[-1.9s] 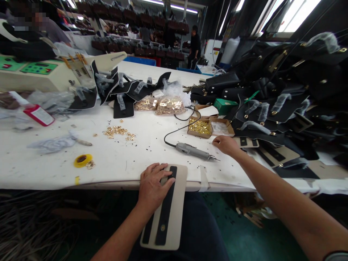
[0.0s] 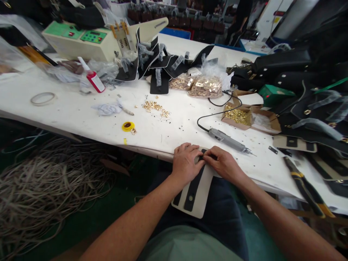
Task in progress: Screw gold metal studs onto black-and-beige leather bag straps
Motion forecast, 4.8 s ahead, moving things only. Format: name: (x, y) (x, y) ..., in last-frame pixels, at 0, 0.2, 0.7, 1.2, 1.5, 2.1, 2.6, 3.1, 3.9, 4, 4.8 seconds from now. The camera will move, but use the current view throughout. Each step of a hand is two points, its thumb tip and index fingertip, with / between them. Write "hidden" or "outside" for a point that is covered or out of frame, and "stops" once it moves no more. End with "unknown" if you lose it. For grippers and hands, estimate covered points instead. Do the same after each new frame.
gray corded electric screwdriver: (228, 141) (228, 141) (228, 141) (228, 141) (226, 138) (243, 132) (237, 135) (235, 135) (232, 136) (229, 137) (219, 118)
right hand: (205, 156)/(204, 158) (205, 157)/(205, 158) (204, 156)/(205, 157) (219, 147)/(221, 142) (226, 142)/(227, 135) (222, 132)/(222, 138) (211, 135)/(215, 139) (207, 136)/(212, 144) (206, 139)/(211, 146) (205, 139)/(210, 147) (216, 128)/(218, 126)

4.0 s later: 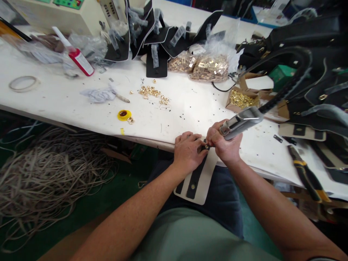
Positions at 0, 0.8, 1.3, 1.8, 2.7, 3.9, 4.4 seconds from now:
black-and-beige leather panel with handle: (196, 171) (194, 166) (193, 165) (191, 159) (192, 182) (198, 172) (190, 153)
gray corded electric screwdriver: (237, 125) (221, 103) (223, 126) stops
left hand: (207, 150)/(205, 146) (207, 152)/(205, 146) (206, 152)/(204, 148) (198, 165)/(199, 162) (198, 165)/(202, 166) (197, 158)/(206, 158) (200, 166)/(201, 162)
right hand: (210, 128)/(215, 137) (223, 115)/(223, 113) (217, 165)/(215, 165) (190, 198)/(185, 192) (203, 183)/(196, 174) (221, 174)/(211, 173) (215, 194)/(216, 187)

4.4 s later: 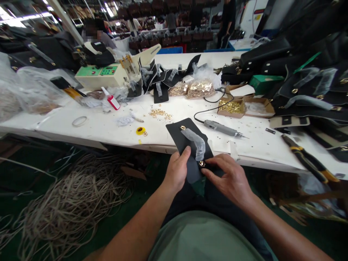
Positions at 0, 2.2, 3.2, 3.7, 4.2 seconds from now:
black-and-beige leather panel with handle: (191, 149) outside hidden hidden hidden
black-and-beige leather panel with handle: (135, 88) (135, 88) (135, 88) (133, 82) (151, 98)
left hand: (191, 147)/(195, 149) (213, 130)/(208, 139) (142, 99)/(139, 94) (131, 85)/(132, 86) (131, 77)/(133, 88)
right hand: (206, 168)/(207, 164) outside unknown

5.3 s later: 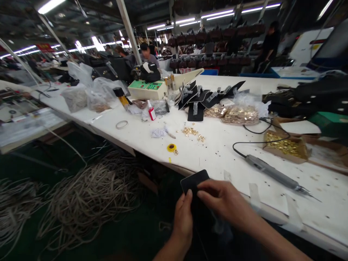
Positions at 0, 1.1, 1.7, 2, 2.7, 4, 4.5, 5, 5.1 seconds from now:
black-and-beige leather panel with handle: (201, 203) (181, 203) (201, 209) (221, 213) (238, 214) (244, 205) (237, 210) (240, 221) (242, 221)
gold metal handle fitting: hidden (175, 152) (212, 190) (223, 194) (237, 198) hidden hidden hidden (280, 178)
left hand: (191, 189)/(197, 187) (166, 188)/(169, 187) (190, 189)/(194, 185) (211, 199)/(211, 193) (237, 218)/(233, 199) (227, 171)/(225, 171) (221, 183)/(221, 182) (234, 200)/(230, 192) (234, 200)/(231, 193)
right hand: (199, 192)/(195, 191) (177, 151)/(179, 155) (214, 193)/(211, 189) (226, 196)/(222, 195) (241, 203)/(236, 203) (236, 183)/(231, 174) (283, 187)/(278, 184) (285, 182)/(281, 181) (285, 182)/(282, 181)

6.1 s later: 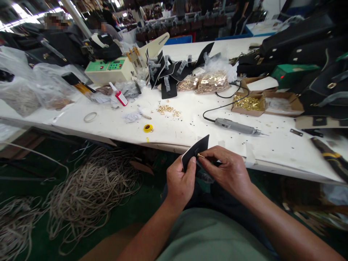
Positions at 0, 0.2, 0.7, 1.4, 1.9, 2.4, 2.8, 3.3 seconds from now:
black-and-beige leather panel with handle: (196, 159) (197, 161) (199, 158) (209, 158) (213, 168) (207, 163) (207, 158) (209, 156)
left hand: (196, 158)/(197, 154) (198, 159)/(199, 155) (202, 162)/(204, 155) (200, 166)/(203, 151) (206, 148)/(192, 133) (206, 138)/(200, 127) (205, 137)/(201, 125) (207, 143)/(207, 136)
right hand: (203, 157)/(199, 158) (204, 157)/(200, 158) (206, 155)/(204, 154) (207, 157)/(205, 152) (213, 150)/(208, 150) (212, 137)/(214, 141) stops

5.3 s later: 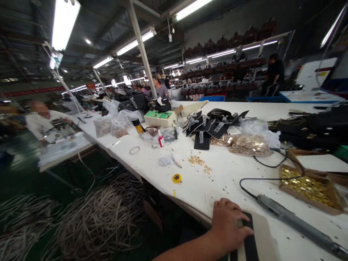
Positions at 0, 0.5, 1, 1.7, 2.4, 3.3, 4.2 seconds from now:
black-and-beige leather panel with handle: (253, 241) (253, 238) (255, 258) (257, 260) outside outside (259, 260)
gray corded electric screwdriver: (296, 225) (296, 225) (296, 225) (296, 225) (296, 225) (296, 225) (292, 214)
left hand: (255, 234)/(252, 222) (256, 233)/(251, 222) (253, 229)/(252, 220) stops

